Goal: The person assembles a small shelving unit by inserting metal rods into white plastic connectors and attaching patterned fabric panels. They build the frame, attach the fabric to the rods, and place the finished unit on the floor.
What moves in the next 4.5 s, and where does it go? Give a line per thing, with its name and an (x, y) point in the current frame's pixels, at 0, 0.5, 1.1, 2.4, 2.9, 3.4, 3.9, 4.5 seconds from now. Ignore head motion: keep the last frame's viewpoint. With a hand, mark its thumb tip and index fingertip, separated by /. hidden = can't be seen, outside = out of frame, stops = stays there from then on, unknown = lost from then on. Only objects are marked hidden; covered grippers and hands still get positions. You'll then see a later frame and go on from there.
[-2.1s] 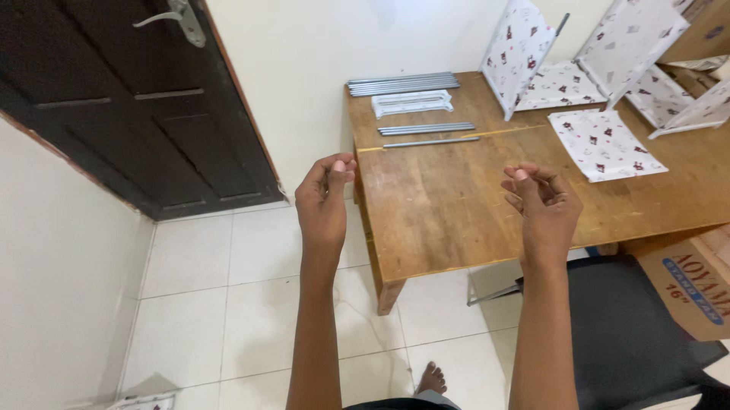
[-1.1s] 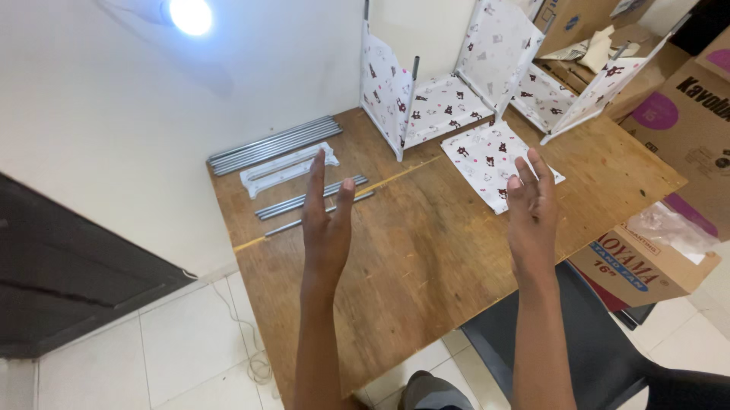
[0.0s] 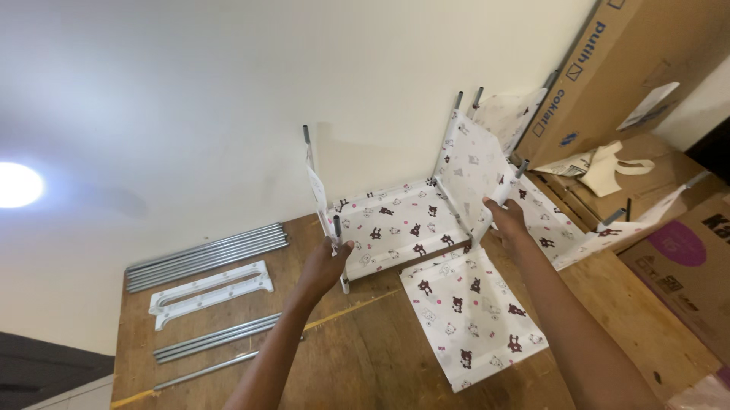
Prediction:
bear-print fabric shelf tier with metal rods: (399, 224) (385, 224) (259, 289) hidden hidden hidden outside outside
left hand: (351, 242)/(339, 245) (324, 240)/(323, 260) (161, 396)/(146, 392) unknown
right hand: (487, 201)/(494, 203) (485, 187)/(487, 192) (409, 218)/(410, 208) outside unknown

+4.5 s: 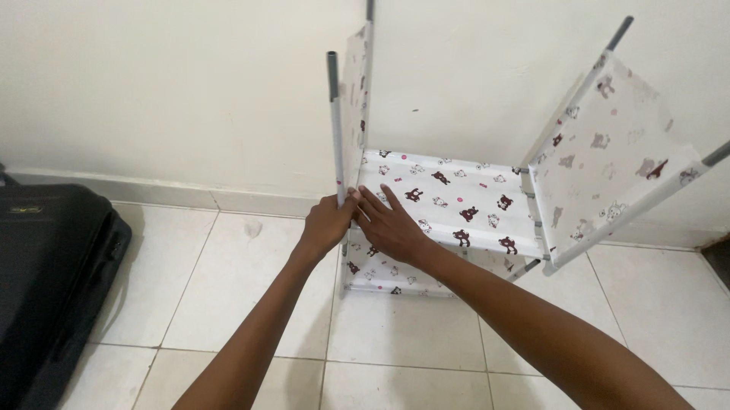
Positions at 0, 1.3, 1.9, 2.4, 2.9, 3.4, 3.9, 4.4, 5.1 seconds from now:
left hand: (358, 192)/(353, 212) (355, 250)/(351, 241) stops

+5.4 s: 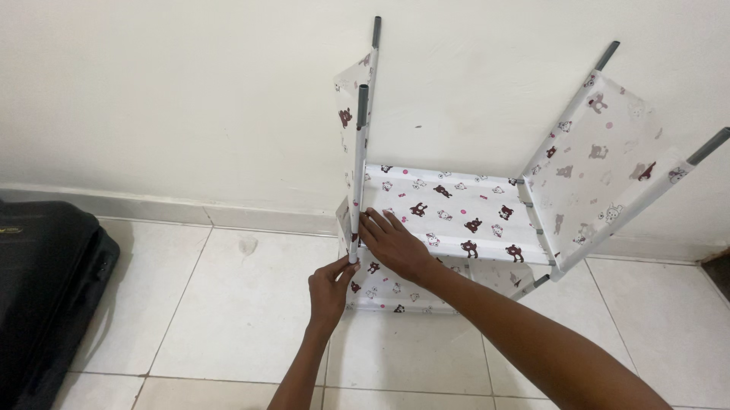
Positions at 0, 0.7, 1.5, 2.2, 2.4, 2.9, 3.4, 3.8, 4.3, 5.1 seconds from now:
left hand: (357, 266)/(352, 253) (353, 262)/(350, 250) (358, 261)/(355, 250) (361, 255)/(354, 246) (359, 256)/(352, 242) (354, 251)/(334, 235) (585, 264)/(553, 236) (574, 263)/(558, 260) (568, 264)/(556, 261) (570, 264)/(557, 267)
right hand: (375, 243)/(359, 218) (374, 246)/(361, 227) (373, 242)/(362, 224) (373, 245)/(362, 227) (373, 246)/(362, 228) (384, 245)/(391, 208) (538, 289)/(552, 280) (549, 282)/(547, 278) (546, 277)/(544, 274) (541, 271)/(548, 288)

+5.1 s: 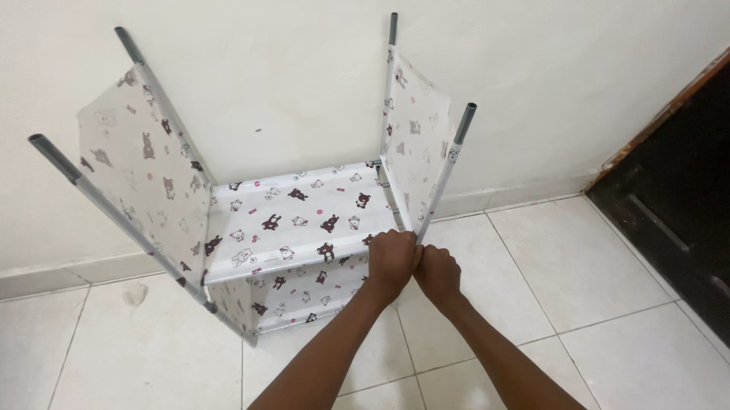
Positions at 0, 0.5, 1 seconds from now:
bear-print fabric shelf tier with metal rods: (301, 219) (302, 215) (283, 215)
left hand: (421, 246)/(410, 252) (238, 309)/(243, 310) (189, 284)/(184, 282)
right hand: (415, 253)/(425, 267) (319, 272)/(330, 286) (176, 281)/(193, 281)

